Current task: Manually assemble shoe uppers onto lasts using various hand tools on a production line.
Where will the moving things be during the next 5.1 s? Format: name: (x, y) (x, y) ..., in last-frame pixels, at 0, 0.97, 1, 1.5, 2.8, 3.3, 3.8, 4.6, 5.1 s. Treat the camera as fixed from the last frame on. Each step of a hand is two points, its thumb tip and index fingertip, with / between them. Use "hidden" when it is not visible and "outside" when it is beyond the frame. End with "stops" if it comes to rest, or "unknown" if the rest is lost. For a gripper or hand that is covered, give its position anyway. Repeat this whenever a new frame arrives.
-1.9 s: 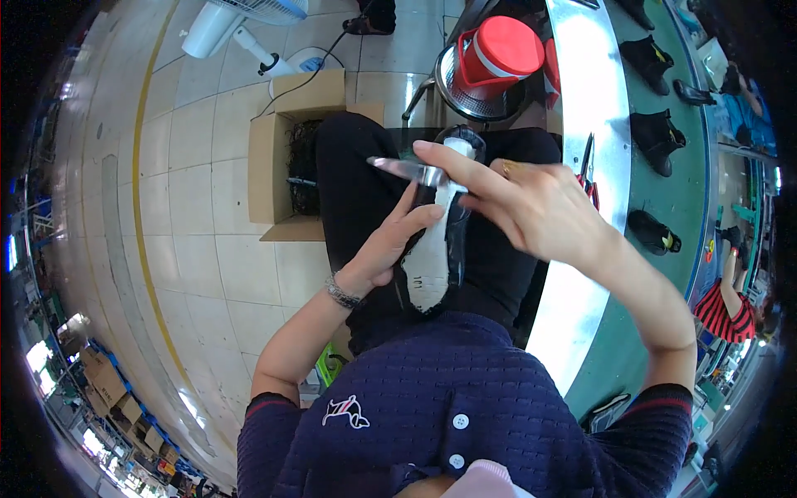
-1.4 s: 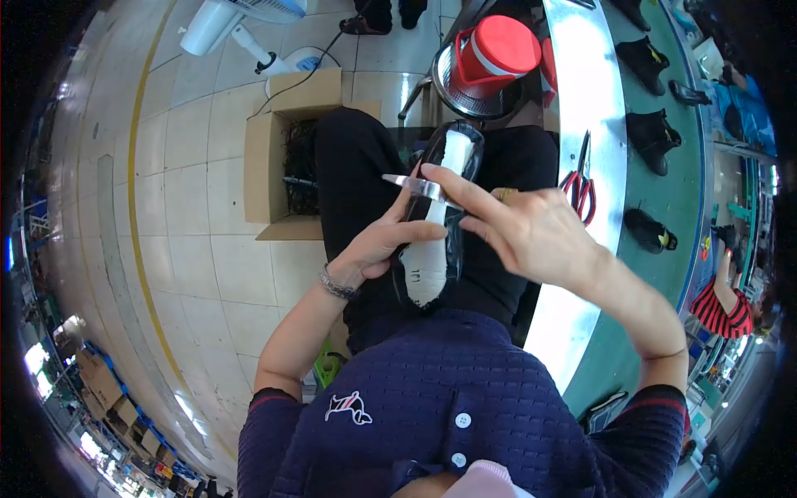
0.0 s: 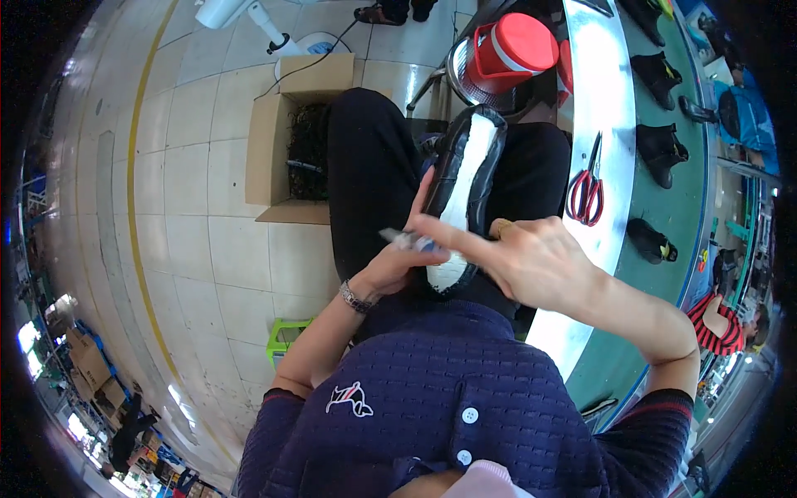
black ankle boot with white insole: (462, 199) (461, 191) (459, 189) (453, 189) (458, 217) (508, 209) (500, 212) (477, 222) (481, 233)
green-handled lasting pliers: (438, 247) (455, 255) (439, 268) (473, 223) (499, 237) (532, 244) (522, 255) (524, 255) (524, 262)
left hand: (424, 250)/(421, 204) (451, 271)/(423, 180) (452, 270)/(421, 174) (429, 275)/(424, 185) (481, 213)/(472, 160) (529, 176)/(507, 159) (524, 175)/(498, 165) (506, 185)/(482, 173) (516, 195)/(491, 181)
right hand: (494, 250)/(422, 217) (485, 259)/(429, 224) (480, 272)/(422, 240) (490, 247)/(427, 218) (494, 228)/(488, 253) (535, 194)/(525, 223) (532, 209)/(526, 246) (516, 232)/(515, 272) (517, 241)/(524, 272)

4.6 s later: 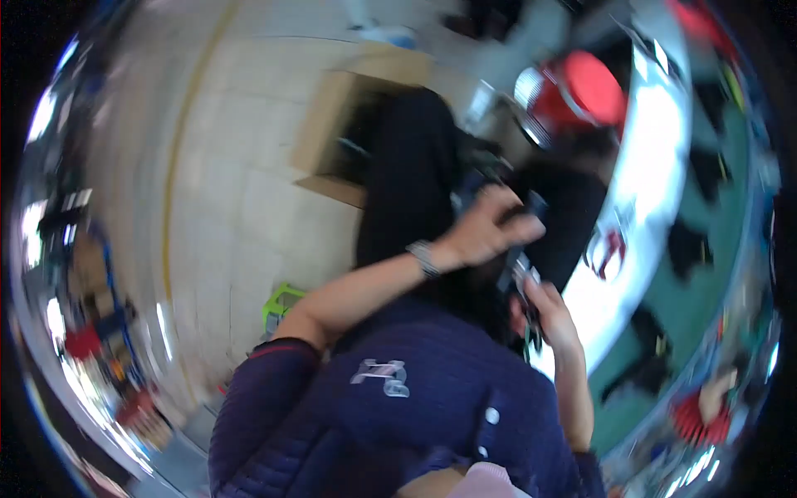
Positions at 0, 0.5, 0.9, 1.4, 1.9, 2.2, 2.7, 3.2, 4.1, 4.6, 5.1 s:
black ankle boot with white insole: (501, 255) (504, 264) (540, 211) (544, 229) (547, 246) (501, 240) (503, 254) (502, 241) (497, 248) (499, 248) (512, 237)
green-handled lasting pliers: (528, 296) (530, 300) hidden hidden hidden (569, 335) (572, 356) stops
left hand: (536, 232)/(521, 215) (542, 244)/(525, 225) (552, 235)/(540, 203) (554, 216)/(547, 193) (569, 234)/(558, 207) (536, 207)/(526, 202) (548, 222)/(532, 228) (513, 300)/(503, 211) (518, 316)/(506, 236) (497, 323)/(500, 237) (521, 273)/(512, 202)
right hand: (530, 276)/(517, 311) (529, 285)/(526, 314) (520, 230)/(524, 236) (536, 244)/(553, 259) (557, 283)/(563, 288) (569, 338)/(579, 325) (530, 318)/(546, 290) (519, 282)/(548, 208) (520, 273)/(535, 216) (532, 268)/(533, 220) (532, 254)/(532, 221)

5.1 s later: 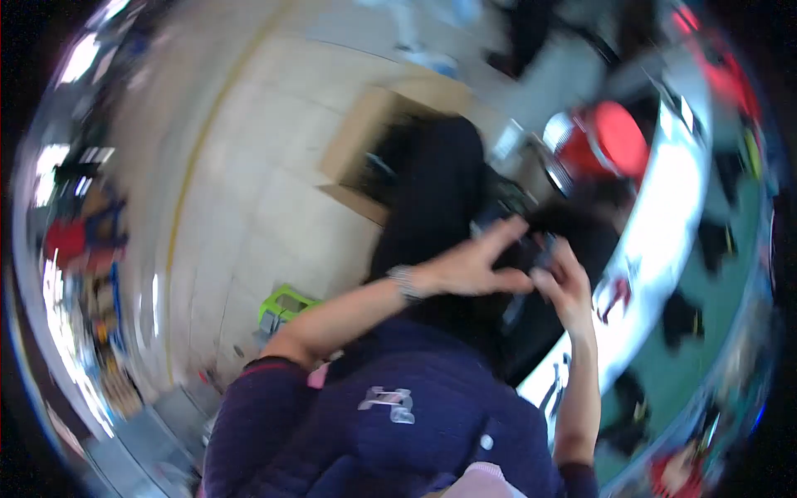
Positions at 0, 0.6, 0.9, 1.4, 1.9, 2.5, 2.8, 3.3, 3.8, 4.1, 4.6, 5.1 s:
black ankle boot with white insole: (517, 268) (552, 260) (542, 259) (501, 266) (550, 302) (543, 480) stops
green-handled lasting pliers: (555, 386) (555, 386) (555, 386) (555, 386) (555, 386) (555, 386) (555, 386) (555, 386) (555, 386) (551, 383) (575, 355) (563, 237)
black ankle boot with white insole: (629, 396) (629, 396) (629, 396) (629, 396) (629, 396) (629, 396) (626, 411) (604, 366) (530, 239) (505, 202) (495, 238) (518, 244)
left hand: (522, 292)/(524, 229) (555, 277)/(547, 231) (553, 264)/(545, 230) (505, 233)/(517, 221) (541, 203)/(561, 232) (546, 233)/(554, 246) (549, 256)/(556, 261) (551, 350)/(625, 308) (495, 281)/(529, 203) (476, 257)/(492, 205) (523, 235)/(515, 198) (521, 213)/(533, 165)
right hand: (535, 278)/(539, 250) (544, 248)/(550, 237) (524, 288)/(537, 283) (494, 324)/(529, 273) (559, 388)/(613, 367) (587, 449)/(592, 460) (624, 410)/(622, 415) (670, 384)/(656, 391) (593, 337)/(613, 322) (537, 393)/(564, 389) (561, 367)/(575, 333) (559, 261)/(561, 224)

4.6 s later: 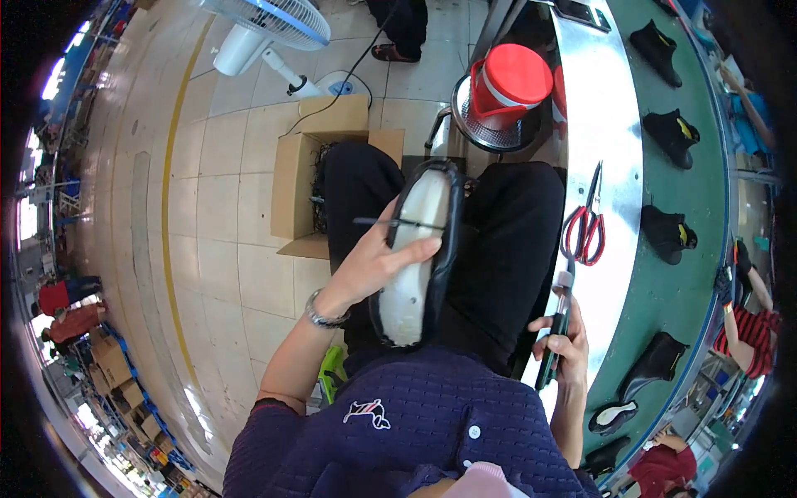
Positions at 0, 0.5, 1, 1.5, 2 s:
green-handled lasting pliers: (559, 317) (473, 227) (482, 220) (495, 158) (467, 181)
black ankle boot with white insole: (417, 255) (438, 249) (435, 245) (437, 246) (443, 245)
left hand: (437, 242)/(423, 203) (430, 218)/(421, 164) (423, 193)/(432, 168) (420, 211)/(440, 173) (423, 212)/(439, 176)
right hand: (549, 336)/(554, 291) (480, 253)/(475, 207) (482, 250)/(489, 200) (511, 214)/(506, 136) (487, 208)/(483, 143)

